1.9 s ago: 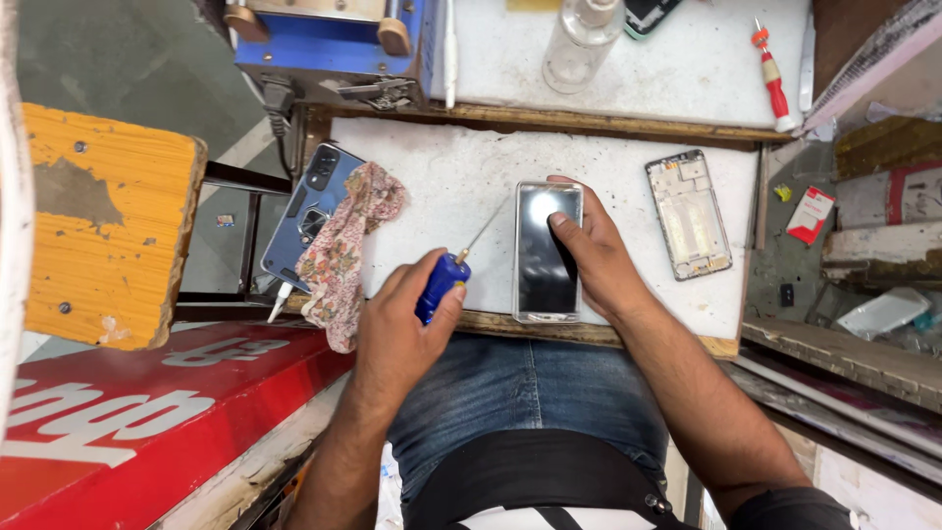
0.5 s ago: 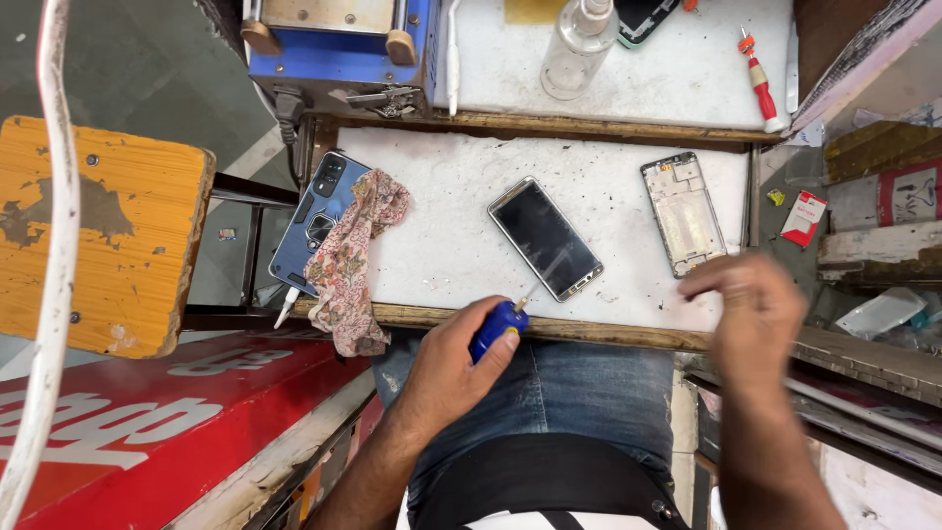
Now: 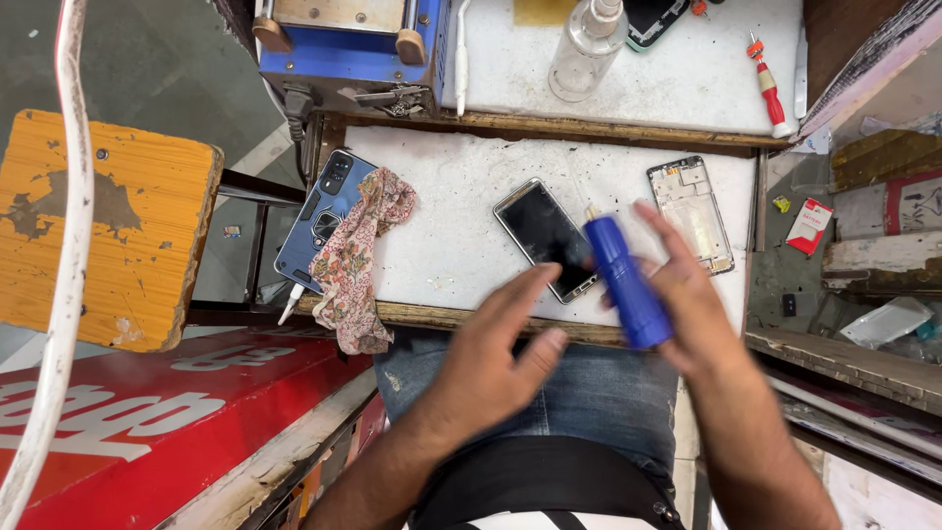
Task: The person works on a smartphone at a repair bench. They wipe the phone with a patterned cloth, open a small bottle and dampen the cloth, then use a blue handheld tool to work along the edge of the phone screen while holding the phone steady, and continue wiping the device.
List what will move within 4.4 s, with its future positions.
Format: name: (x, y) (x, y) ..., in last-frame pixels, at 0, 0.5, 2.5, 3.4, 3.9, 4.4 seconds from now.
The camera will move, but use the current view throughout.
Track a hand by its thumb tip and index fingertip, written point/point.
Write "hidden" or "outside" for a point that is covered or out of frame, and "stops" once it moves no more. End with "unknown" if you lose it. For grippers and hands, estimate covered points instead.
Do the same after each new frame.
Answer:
smartphone with black screen and silver frame: (549, 240) (549, 240) (549, 240) (549, 240) (537, 243) (512, 239)
blue handheld rotary tool: (626, 281) (780, 51) (763, 64) stops
pink floral patterned cloth: (356, 256) (388, 209) (493, 223) (433, 326) (380, 419) (437, 372)
small clear plastic bottle: (586, 54) (586, 54) (592, 46) (585, 26) (579, 61) (579, 61)
left hand: (551, 333)/(540, 268) (378, 201)/(369, 174) outside/(569, 4) unknown
right hand: (642, 264)/(637, 204) (765, 50)/(788, 8) (539, 43)/outside (549, 34)/outside (543, 301)/(554, 225) (551, 271)/(573, 201)

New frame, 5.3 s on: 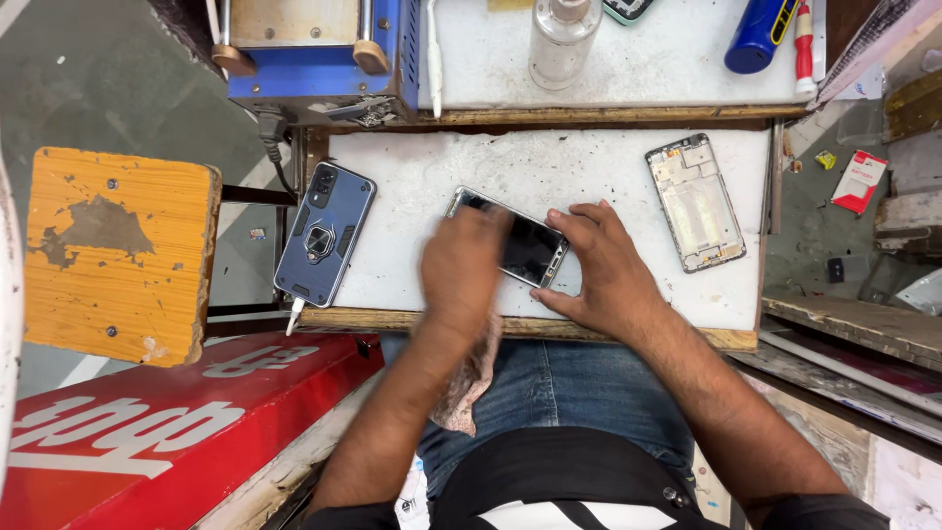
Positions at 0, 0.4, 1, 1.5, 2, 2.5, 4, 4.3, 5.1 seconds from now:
pink floral patterned cloth: (467, 375) (463, 363) (453, 394) (475, 382) (466, 361) (475, 386) (531, 327) (528, 322) (519, 337)
left hand: (494, 238)/(504, 211) (480, 230)/(489, 201) (506, 241)/(514, 215) (503, 240)/(508, 210) (490, 236)/(491, 205) (513, 243)/(517, 218) (504, 291)/(503, 250) (504, 287)/(505, 249) (510, 308)/(521, 280)
right hand: (540, 296)/(551, 214) (539, 295)/(553, 213) (542, 294)/(553, 214) (539, 294)/(553, 210) (541, 292)/(555, 209) (582, 258)/(593, 193) (581, 248)/(568, 199) (577, 248)/(562, 203) (581, 253)/(558, 220)

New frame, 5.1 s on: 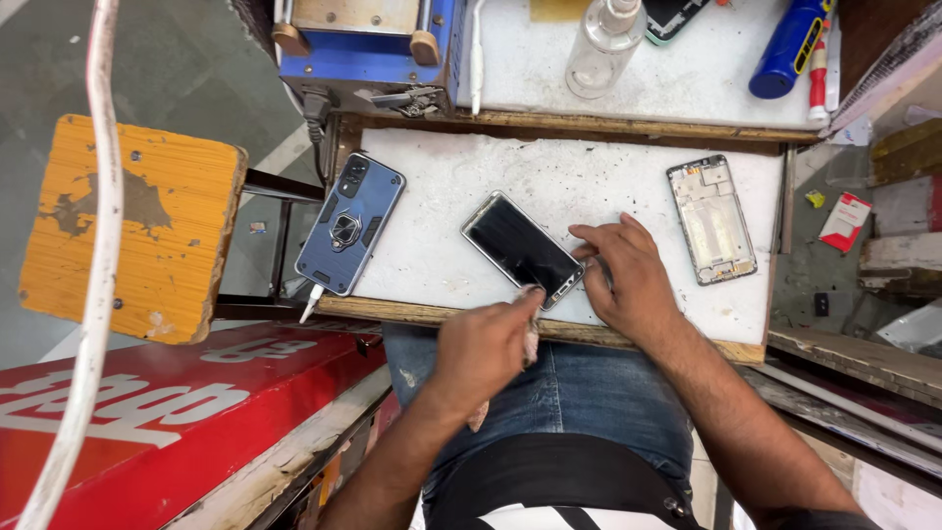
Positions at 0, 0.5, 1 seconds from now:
pink floral patterned cloth: (527, 342) (463, 337) (465, 349)
left hand: (520, 313)/(533, 286) (441, 286)/(430, 267) (466, 245)/(462, 250)
right hand: (592, 263)/(573, 230) (544, 308)/(560, 239) (543, 308)/(561, 237)

